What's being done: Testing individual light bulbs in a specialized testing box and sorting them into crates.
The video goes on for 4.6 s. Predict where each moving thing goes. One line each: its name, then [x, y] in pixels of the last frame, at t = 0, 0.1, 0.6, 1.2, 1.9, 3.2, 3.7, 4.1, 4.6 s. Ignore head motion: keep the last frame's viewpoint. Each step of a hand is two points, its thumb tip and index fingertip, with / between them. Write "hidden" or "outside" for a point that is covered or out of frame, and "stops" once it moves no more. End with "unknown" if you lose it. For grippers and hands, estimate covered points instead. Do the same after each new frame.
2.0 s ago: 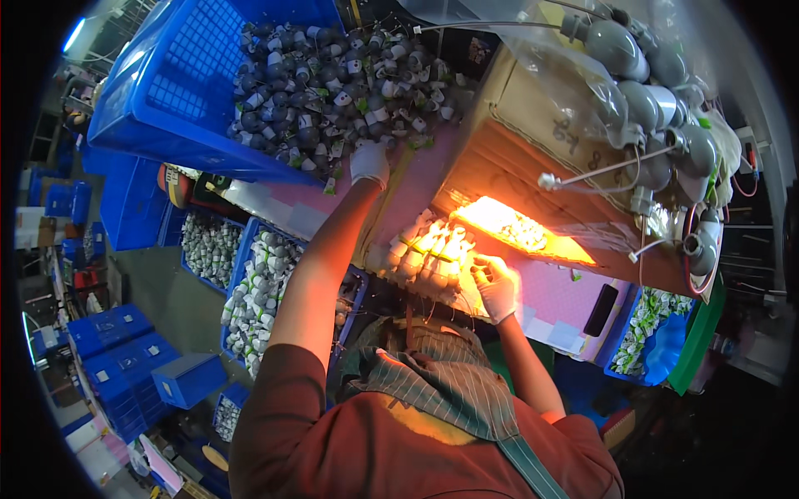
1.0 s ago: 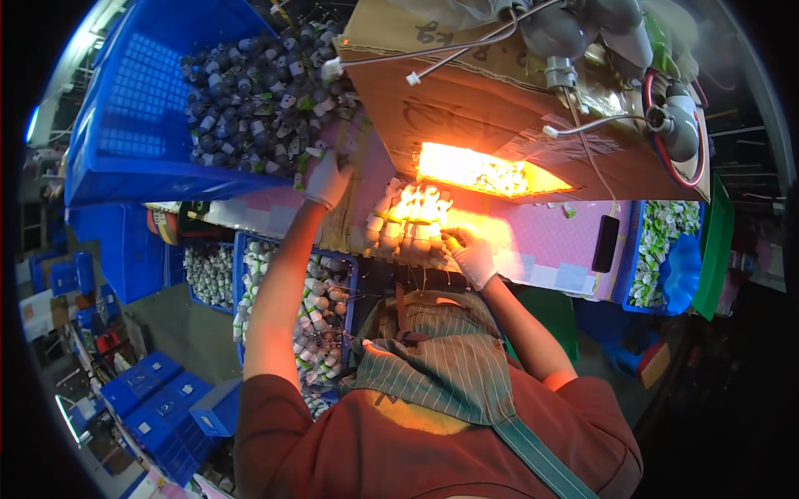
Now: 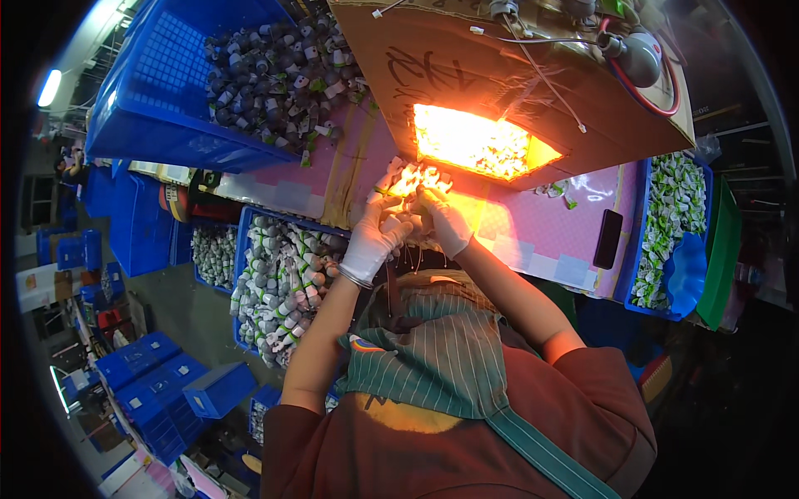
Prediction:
grey and white plastic figure: [406, 208] [406, 207] [401, 207] [404, 208] [399, 208] [412, 198] [433, 196] [422, 195] [419, 199]
left hand: [411, 225]/[400, 199] [416, 224]/[401, 193] [414, 223]/[406, 194] [403, 213]/[395, 195] [401, 218]/[396, 194] [419, 206]/[417, 192] [439, 213]/[433, 187] [427, 214]/[420, 191] [432, 214]/[422, 198]
right hand: [422, 192]/[409, 200] [418, 193]/[409, 197] [411, 197]/[400, 200] [406, 202]/[404, 206] [406, 202]/[403, 195] [426, 194]/[427, 184] [440, 188]/[444, 181] [525, 196]/[528, 193] [511, 211]/[508, 206]

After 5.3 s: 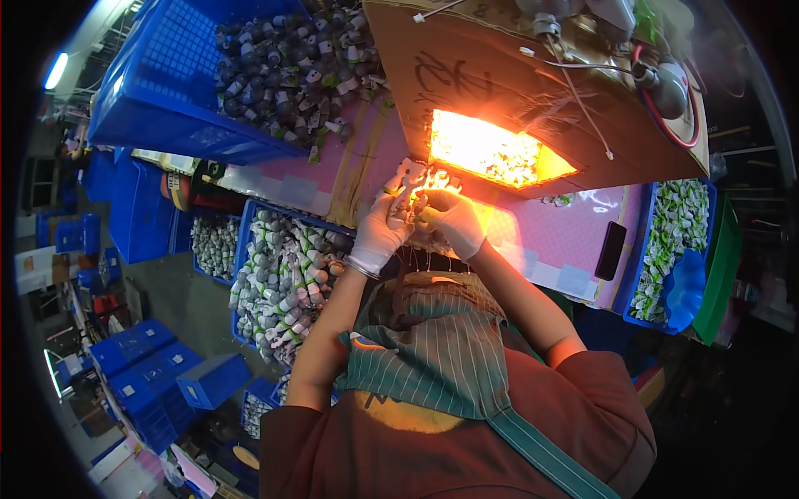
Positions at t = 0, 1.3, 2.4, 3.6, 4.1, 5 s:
grey and white plastic figure: [403, 203] [385, 249] hidden hidden hidden hidden
grey and white plastic figure: hidden hidden [341, 117] [407, 190] [413, 196] [410, 202]
left hand: [413, 224]/[401, 193] [411, 230]/[412, 241] [361, 130]/[347, 127] [406, 204]/[411, 205] [411, 211]/[407, 185] [413, 211]/[411, 190]
right hand: [422, 209]/[419, 203] [425, 229]/[423, 224] [463, 207]/[467, 200] [430, 176]/[422, 178] [430, 195]/[422, 191] [418, 203]/[417, 202]

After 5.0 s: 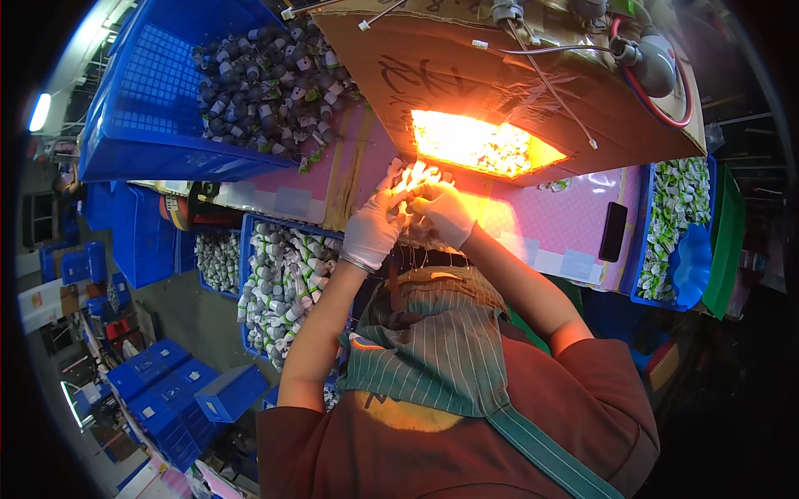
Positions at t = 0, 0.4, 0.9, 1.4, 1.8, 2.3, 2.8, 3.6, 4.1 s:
grey and white plastic figure: [402, 203] [393, 203] [387, 209] [384, 212] [401, 208] [435, 199] [442, 195] [439, 198] [406, 202]
left hand: [406, 212]/[402, 191] [409, 216]/[402, 201] [397, 218]/[392, 204] [397, 216]/[394, 207] [411, 213]/[411, 203] [445, 216]/[442, 201] [447, 216]/[442, 204] [448, 214]/[439, 196] [418, 216]/[412, 197]
right hand: [410, 203]/[409, 203] [408, 195]/[408, 190] [432, 167]/[431, 166] [440, 144]/[441, 141] [434, 177]/[430, 175] [443, 194]/[445, 180] [511, 198]/[509, 196] [479, 210]/[479, 205] [427, 209]/[428, 199]

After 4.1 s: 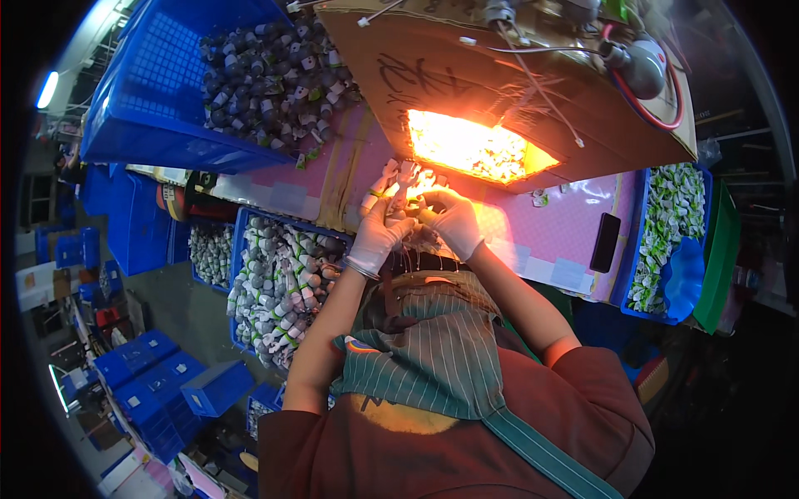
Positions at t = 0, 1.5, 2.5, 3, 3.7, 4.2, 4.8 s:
grey and white plastic figure: [399, 202] [388, 216] hidden hidden hidden hidden hidden
grey and white plastic figure: hidden hidden hidden [330, 169] [346, 197] [347, 192] [378, 198]
left hand: [411, 216]/[406, 198] [398, 217]/[400, 224] [337, 128]/[326, 128] [337, 169]/[338, 165] [346, 190]/[347, 192] [349, 186]/[339, 174] [378, 216]/[382, 200]
right hand: [419, 211]/[421, 200] [421, 208]/[411, 202] [440, 206]/[441, 197] [425, 205]/[427, 198] [399, 194]/[395, 187] [394, 177]/[390, 169] [388, 182]/[388, 196]

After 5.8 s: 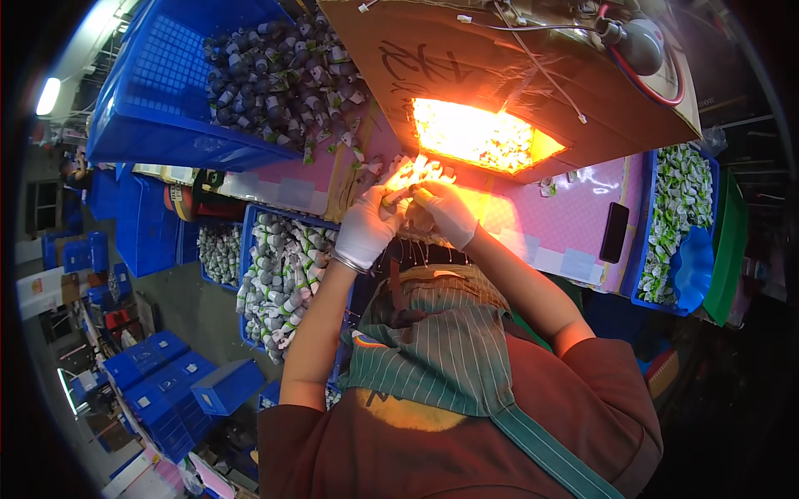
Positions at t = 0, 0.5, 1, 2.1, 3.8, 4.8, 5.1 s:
grey and white plastic figure: [397, 198] [400, 206] [397, 197] [384, 210] [426, 192] stops
left hand: [403, 214]/[394, 196] [397, 209]/[396, 192] [408, 211]/[399, 195] [394, 218]/[384, 206] [436, 206]/[434, 198] [429, 206]/[425, 187] [437, 209]/[432, 200]
right hand: [412, 194]/[406, 198] [413, 195]/[402, 208] [410, 187]/[410, 183] [479, 103]/[482, 95] [433, 180]/[432, 173] [443, 210]/[436, 191] [494, 206]/[495, 194]

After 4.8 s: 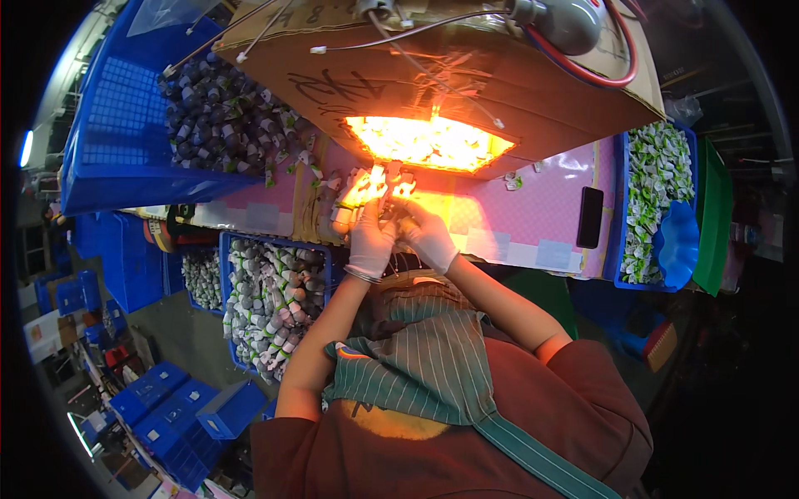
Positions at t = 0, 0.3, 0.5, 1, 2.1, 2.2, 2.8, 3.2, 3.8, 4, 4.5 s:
bunch of grey and white plastic figures with green bands: [367, 200] [367, 200] [367, 200] [367, 200] [367, 200] [367, 200] [367, 200] [385, 208] [381, 215] [382, 227] [348, 241]
grey and white plastic figure: [388, 206] [387, 203] [389, 209] [388, 203] [375, 213] [375, 218] [359, 246] hidden hidden hidden hidden
left hand: [390, 216]/[384, 197] [397, 219]/[392, 209] [398, 226]/[393, 212] [402, 221]/[389, 200] [375, 229]/[368, 212] [374, 228]/[366, 211] [371, 224]/[380, 236] [372, 203]/[353, 186] [373, 209]/[368, 181] [368, 220]/[380, 211] [337, 247]/[333, 223]
right hand: [402, 220]/[394, 201] [457, 207]/[456, 196] [522, 191]/[516, 182] [403, 224]/[404, 208] [378, 200]/[374, 208] [383, 193]/[375, 207] [385, 218]/[373, 210] [412, 205]/[418, 193] [406, 190]/[395, 208] [410, 197]/[408, 221] [362, 208]/[365, 218]

